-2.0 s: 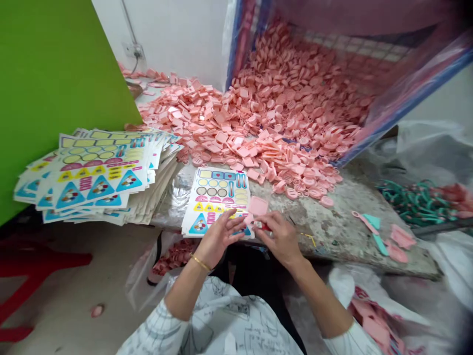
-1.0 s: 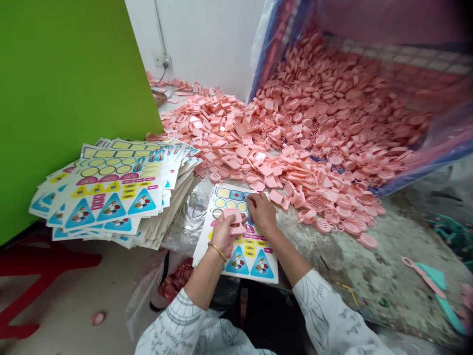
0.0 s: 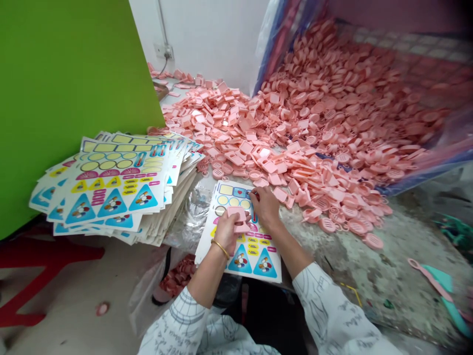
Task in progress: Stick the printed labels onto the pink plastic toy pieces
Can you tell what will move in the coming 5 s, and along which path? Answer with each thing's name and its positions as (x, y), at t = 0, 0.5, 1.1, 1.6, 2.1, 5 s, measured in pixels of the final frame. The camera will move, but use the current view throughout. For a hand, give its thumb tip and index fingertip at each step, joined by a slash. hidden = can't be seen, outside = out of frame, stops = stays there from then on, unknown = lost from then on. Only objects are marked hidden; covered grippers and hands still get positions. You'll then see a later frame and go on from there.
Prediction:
pink square plastic toy piece: (237, 219) (238, 219) (238, 219) (247, 238) (247, 240) hidden
blue heart sticker: (239, 192) (240, 193) (254, 178) (247, 228) (247, 231) hidden
left hand: (242, 216)/(242, 210) (242, 216)/(242, 210) (239, 211)/(242, 209) (228, 215)/(251, 221) (231, 217)/(250, 223) unknown
right hand: (251, 193)/(251, 194) (250, 194)/(250, 198) (264, 180)/(269, 190) (259, 229)/(266, 237) (257, 232)/(265, 241) unknown

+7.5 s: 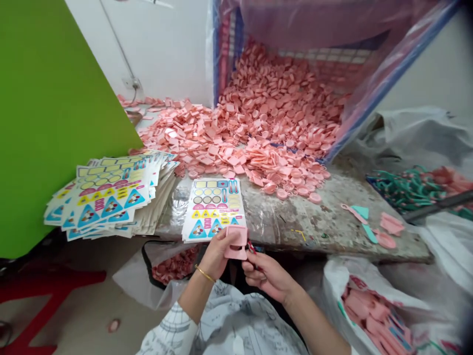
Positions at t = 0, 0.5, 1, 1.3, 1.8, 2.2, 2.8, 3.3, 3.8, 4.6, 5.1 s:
pink square plastic toy piece: (236, 243) (219, 198) (220, 201) (221, 200) (220, 201) (221, 201) (221, 200) (221, 200) (222, 206) (224, 209) (230, 216)
blue heart sticker: (222, 183) (222, 183) (222, 183) (222, 183) (222, 183) (222, 183) (222, 184) (228, 158) (221, 198) (221, 201) (227, 208)
small red peeling tool: (251, 248) (236, 185) (233, 186) (234, 187) hidden hidden hidden hidden (241, 203) (240, 205) (245, 217)
left hand: (240, 230)/(241, 228) (223, 196)/(220, 191) (224, 198)/(221, 194) (224, 197)/(221, 193) (224, 198)/(222, 194) (224, 198)/(222, 194) (224, 198)/(222, 194) (223, 195)/(223, 193) (207, 193)/(223, 197) (214, 195)/(225, 200) (235, 208)/(232, 209)
right hand: (246, 249)/(246, 259) (235, 183)/(234, 184) (233, 185)/(231, 186) (231, 185)/(231, 188) (230, 181)/(233, 184) (230, 183)/(232, 187) (227, 183)/(232, 188) (234, 162)/(240, 172) (229, 200)/(237, 207) (229, 203)/(237, 210) (234, 218)/(241, 218)

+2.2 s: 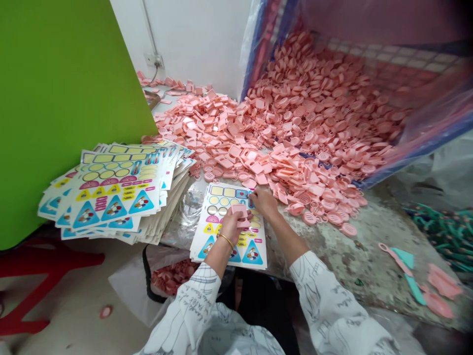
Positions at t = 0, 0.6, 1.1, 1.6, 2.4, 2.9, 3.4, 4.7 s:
pink square plastic toy piece: (240, 216) (241, 216) (241, 216) (245, 227) (246, 231) (252, 242) (251, 261) hidden
blue heart sticker: (242, 194) (242, 194) (261, 169) (246, 220) (246, 223) (253, 236) (253, 256) hidden
small red peeling tool: hidden hidden hidden (268, 228) (266, 230) (270, 246) (323, 280) hidden
left hand: (245, 214)/(242, 207) (246, 214)/(243, 207) (244, 210)/(244, 207) (229, 208)/(247, 215) (236, 212)/(247, 218) (263, 236)/(256, 233) (265, 264)/(257, 250) (231, 272)/(229, 257)
right hand: (252, 194)/(252, 198) (248, 193)/(252, 199) (266, 175)/(270, 187) (255, 221)/(262, 231) (253, 225)/(260, 234) (257, 245)/(264, 244) (311, 274)/(309, 275) unknown

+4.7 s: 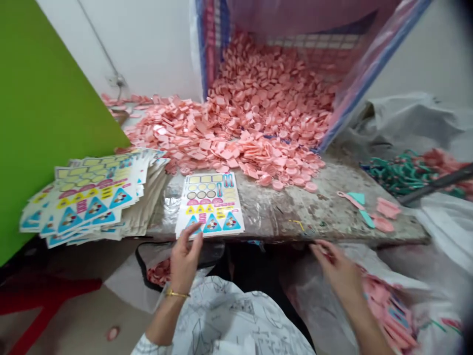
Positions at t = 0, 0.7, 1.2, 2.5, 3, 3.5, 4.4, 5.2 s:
round pink slotted toy piece: hidden hidden hidden (179, 215) (190, 212) (191, 212) (188, 212) (191, 217)
round dark-rimmed sticker: hidden hidden hidden hidden hidden hidden (189, 198) (188, 216)
small red peeling tool: hidden (255, 227) (260, 237) (212, 203) hidden hidden (210, 192) (209, 206)
left hand: (207, 233)/(206, 225) (192, 173)/(192, 170) (188, 167)/(184, 163) (186, 211)/(185, 209) (194, 211)/(194, 208) (195, 210)/(195, 207) (191, 208)/(193, 206) (178, 209)/(191, 205)

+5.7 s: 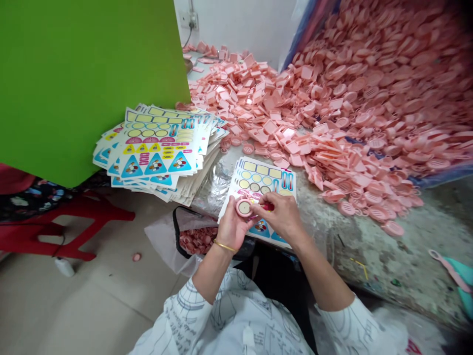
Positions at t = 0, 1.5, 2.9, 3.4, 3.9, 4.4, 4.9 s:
round pink slotted toy piece: hidden hidden (297, 205) (279, 210) (277, 223) (275, 233) (267, 238)
small red peeling tool: (268, 204) (301, 225) hidden hidden hidden (300, 237) hidden
left hand: (232, 195)/(246, 197) (225, 228)/(225, 223) (301, 202)/(291, 199) (284, 208)/(272, 200) (280, 217)/(264, 206) (283, 232)/(271, 223) (273, 240)/(270, 231)
right hand: (251, 205)/(260, 208) (289, 220)/(295, 218) (401, 156)/(392, 153) (354, 174)/(350, 172) unknown

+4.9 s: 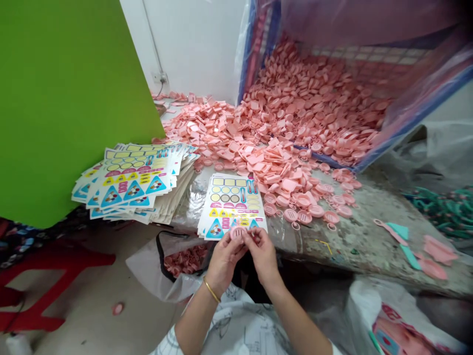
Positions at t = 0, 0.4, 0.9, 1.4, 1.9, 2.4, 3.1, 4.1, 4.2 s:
round pink slotted toy piece: (238, 235) (214, 212) (216, 210) (217, 209) (217, 217) (223, 224) (222, 226) hidden hidden
round dark-rimmed sticker: (225, 198) (225, 198) (225, 198) (225, 198) (225, 214) (223, 224) (223, 226) hidden hidden
small red peeling tool: hidden hidden hidden hidden (246, 212) (244, 218) (243, 220) (285, 215) (282, 218)
left hand: (240, 233)/(240, 229) (218, 211)/(216, 209) (220, 212)/(219, 207) (221, 212)/(220, 206) (213, 209)/(220, 208) (213, 214)/(224, 214) (215, 215)/(225, 217) (201, 249)/(195, 239) (213, 249)/(207, 233)
right hand: (245, 232)/(247, 232) (241, 200)/(238, 199) (237, 199)/(234, 199) (230, 196)/(235, 199) (231, 211)/(240, 215) (230, 219)/(239, 223) (229, 221)/(238, 225) (273, 214)/(273, 214) (268, 218)/(268, 219)

